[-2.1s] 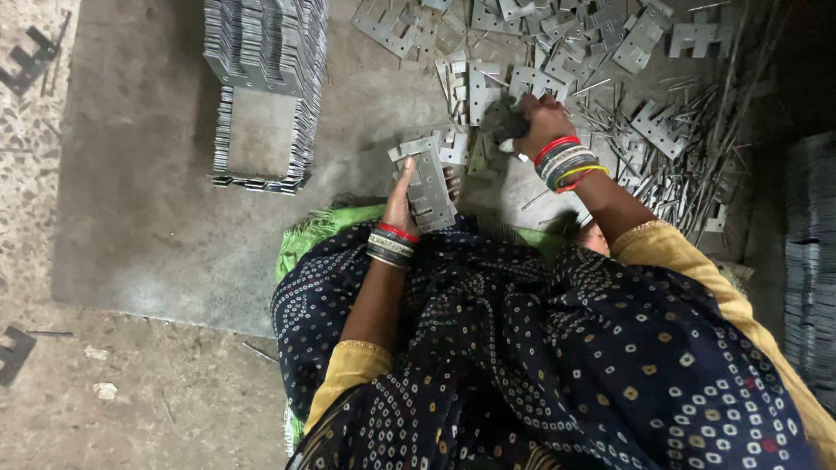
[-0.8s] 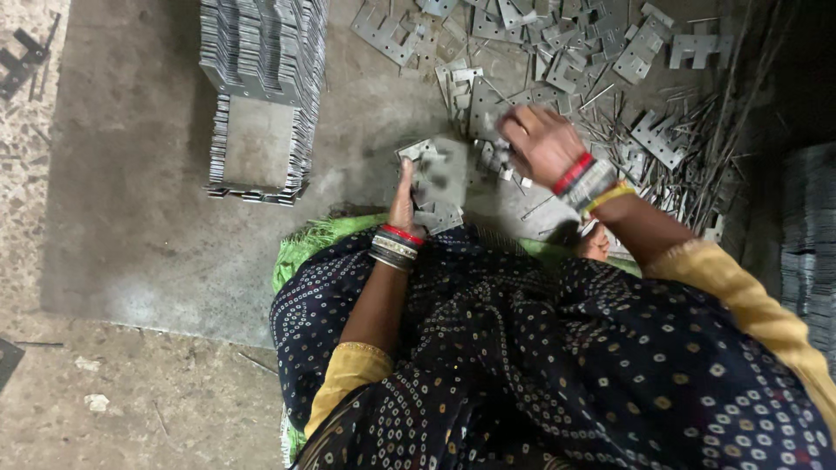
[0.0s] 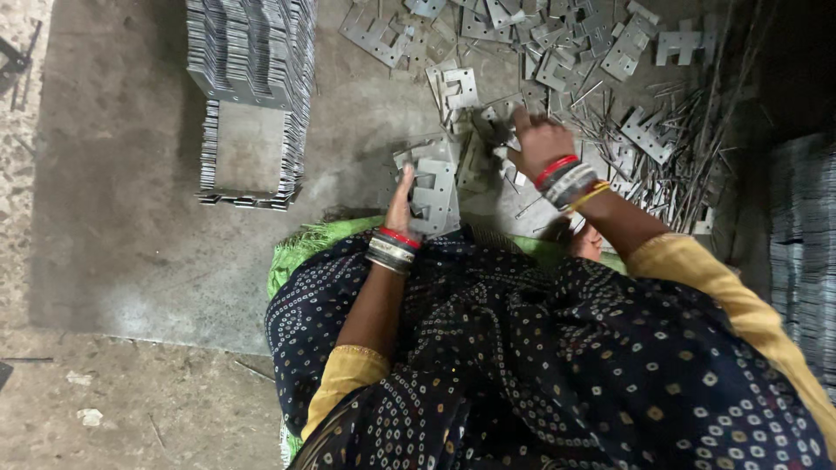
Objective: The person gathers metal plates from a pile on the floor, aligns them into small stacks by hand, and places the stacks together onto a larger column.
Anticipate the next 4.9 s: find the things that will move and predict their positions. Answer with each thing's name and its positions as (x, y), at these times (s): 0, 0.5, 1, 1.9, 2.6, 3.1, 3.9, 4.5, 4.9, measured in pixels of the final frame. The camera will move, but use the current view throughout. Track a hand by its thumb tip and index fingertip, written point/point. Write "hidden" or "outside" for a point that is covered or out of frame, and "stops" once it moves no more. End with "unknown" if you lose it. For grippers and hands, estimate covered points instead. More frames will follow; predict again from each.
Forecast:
E-shaped metal plate: (456, 89) (456, 89) (456, 89) (456, 89) (456, 89) (456, 89) (456, 89) (471, 99) (503, 113)
left hand: (406, 167)/(427, 162) (425, 173)/(438, 171) (422, 172)/(440, 168) (399, 169)/(434, 168) (404, 171)/(431, 173) (408, 178)/(430, 175) (393, 169)/(432, 168) (402, 172)/(429, 171) (395, 172)/(422, 168)
right hand: (509, 152)/(517, 119) (553, 149)/(559, 138) (596, 154)/(616, 124) (527, 129)/(508, 97) (498, 160)/(481, 149) (487, 130)/(508, 110) (502, 147)/(514, 99) (471, 122)/(482, 85) (520, 129)/(525, 114)

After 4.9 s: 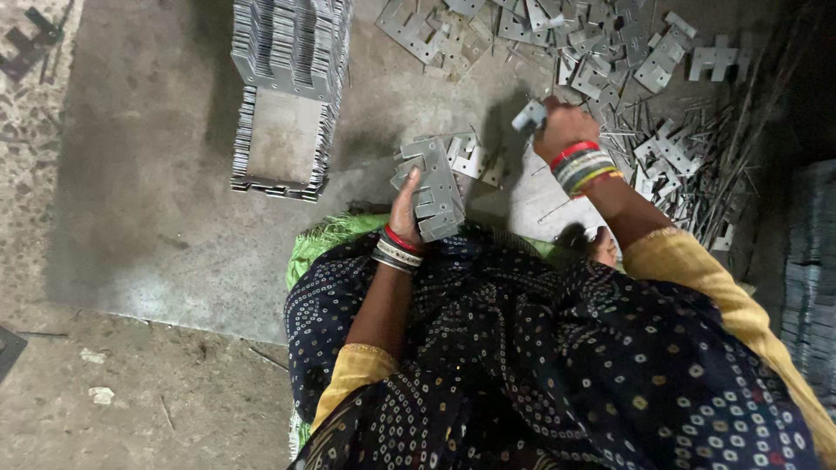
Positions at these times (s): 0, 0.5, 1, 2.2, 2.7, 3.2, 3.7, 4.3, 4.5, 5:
small stack of E-shaped metal plates: (434, 189) (433, 192) (434, 190) (415, 187) (414, 186) (421, 189) (420, 189) (348, 112) (326, 127) (300, 90)
left hand: (412, 171)/(439, 167) (404, 169)/(432, 167) (407, 165)/(440, 169) (415, 177)/(423, 168) (414, 172)/(423, 165) (407, 168)/(427, 163) (377, 174)/(424, 157) (350, 148)/(322, 51) (290, 149)/(307, 99) (300, 131)/(181, 19)
right hand: (539, 134)/(545, 119) (550, 153)/(557, 128) (500, 169)/(495, 152) (497, 167)/(480, 156) (477, 211)/(462, 194) (436, 176)/(442, 151) (464, 195)/(457, 193) (418, 154)/(423, 106) (364, 154)/(376, 80) (358, 137)/(382, 80)

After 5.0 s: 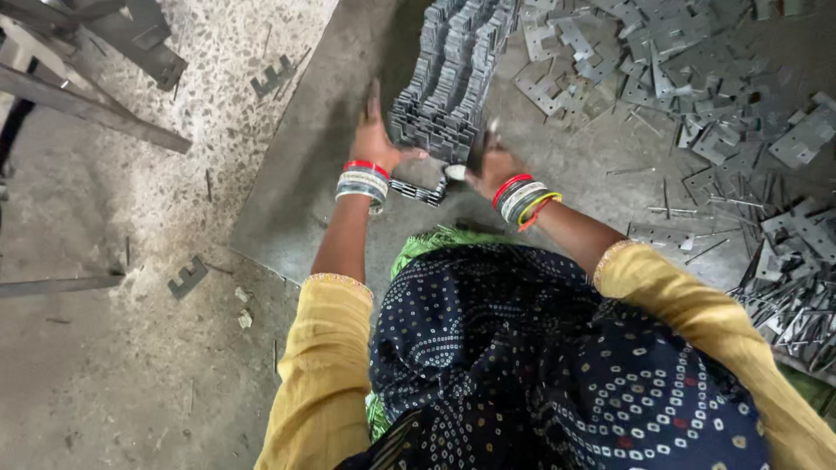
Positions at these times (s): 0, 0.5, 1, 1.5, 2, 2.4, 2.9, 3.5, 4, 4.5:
left hand: (425, 159)/(371, 75) (424, 167)/(396, 88) (428, 158)/(402, 76) (439, 145)/(443, 54) (473, 125)/(491, 75) (480, 130)/(484, 76) (491, 177)/(491, 159) (410, 156)/(370, 113) (402, 145)/(366, 99) (557, 118)/(541, 95)
right hand: (467, 173)/(495, 133) (435, 179)/(472, 135) (468, 179)/(492, 148) (684, 149)/(702, 129) (663, 75)/(695, 44) (636, 113)/(661, 100) (657, 145)/(667, 128) (654, 155)/(664, 135) (655, 160)/(660, 139) (659, 98)/(668, 79)

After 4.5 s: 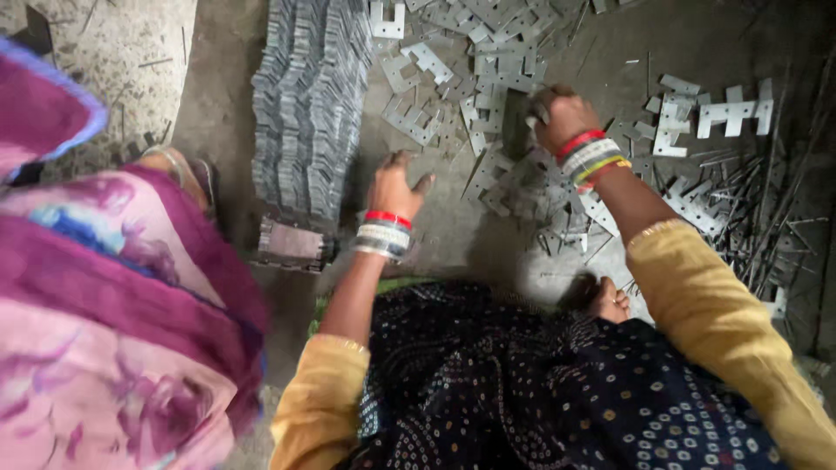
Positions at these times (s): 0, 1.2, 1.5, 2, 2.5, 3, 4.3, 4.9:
small stack of E-shaped metal plates: hidden (401, 200) (416, 222) (432, 249) (439, 241) (431, 239) (433, 242) (443, 253)
left hand: (431, 173)/(410, 151) (385, 200)/(387, 202) (400, 207)/(409, 210) (433, 239)/(433, 221) (430, 229)/(432, 221) (408, 222)/(439, 214) (399, 226)/(433, 220) (425, 232)/(458, 235)
right hand: (534, 121)/(539, 100) (508, 188)/(493, 168) (495, 206)/(475, 193) (515, 127)/(534, 82) (496, 186)/(485, 167) (475, 186)/(459, 170) (494, 180)/(471, 154) (492, 152)/(503, 114)

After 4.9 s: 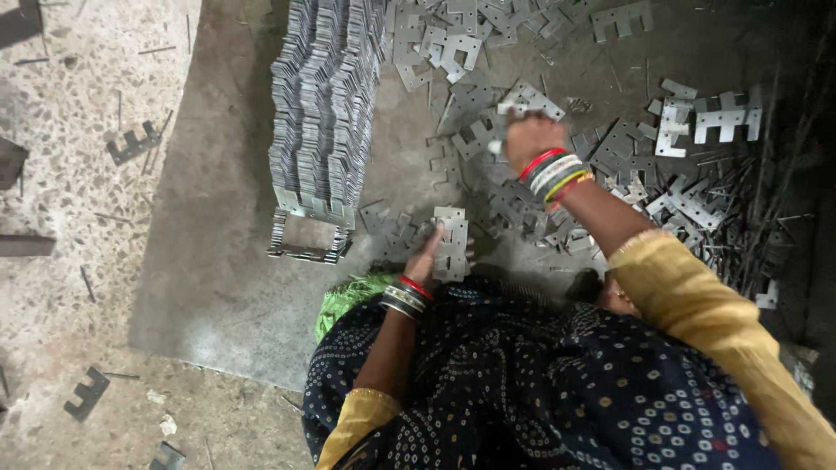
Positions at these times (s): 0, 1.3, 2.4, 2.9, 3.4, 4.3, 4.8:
left hand: (434, 223)/(464, 228) (424, 221)/(437, 213) (420, 213)/(451, 209) (418, 222)/(448, 222) (405, 223)/(447, 221) (412, 228)/(445, 227) (402, 227)/(448, 224)
right hand: (502, 147)/(515, 110) (455, 170)/(470, 152) (512, 156)/(517, 147) (549, 121)/(535, 111) (473, 105)/(455, 84) (501, 149)/(490, 146) (483, 196)/(480, 187)

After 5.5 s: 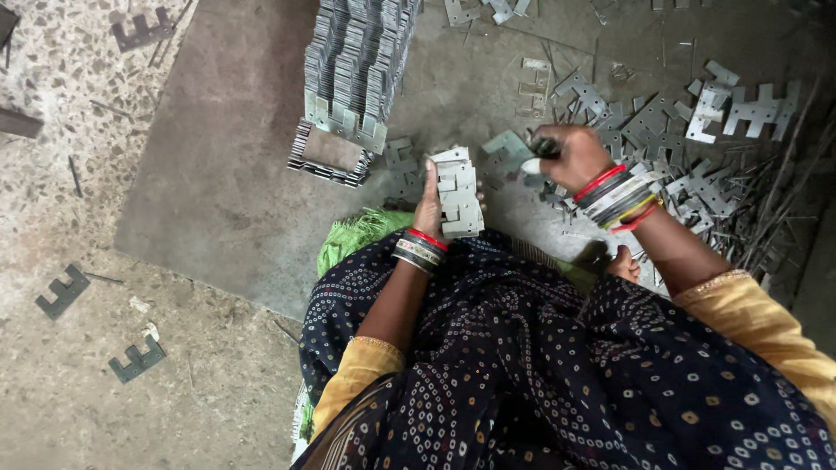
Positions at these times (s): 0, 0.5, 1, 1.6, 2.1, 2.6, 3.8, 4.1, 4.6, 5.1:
small stack of E-shaped metal plates: (456, 193) (468, 202) (464, 194) (457, 201) (454, 199) (463, 200) (477, 201) stops
left hand: (423, 163)/(469, 168) (442, 169)/(463, 170) (421, 158)/(472, 159) (424, 168)/(472, 174) (438, 171)/(466, 176) (455, 179)/(477, 182) (441, 163)/(490, 173) (460, 169)/(494, 179) (446, 166)/(487, 172) (454, 173)/(485, 178)
right hand: (529, 169)/(531, 136) (502, 194)/(496, 176) (523, 228)/(512, 230) (522, 171)/(496, 159) (530, 127)/(532, 95) (545, 173)/(548, 152) (556, 188)/(568, 150) (595, 177)/(594, 149) (581, 157)/(557, 137) (580, 136)/(546, 127)

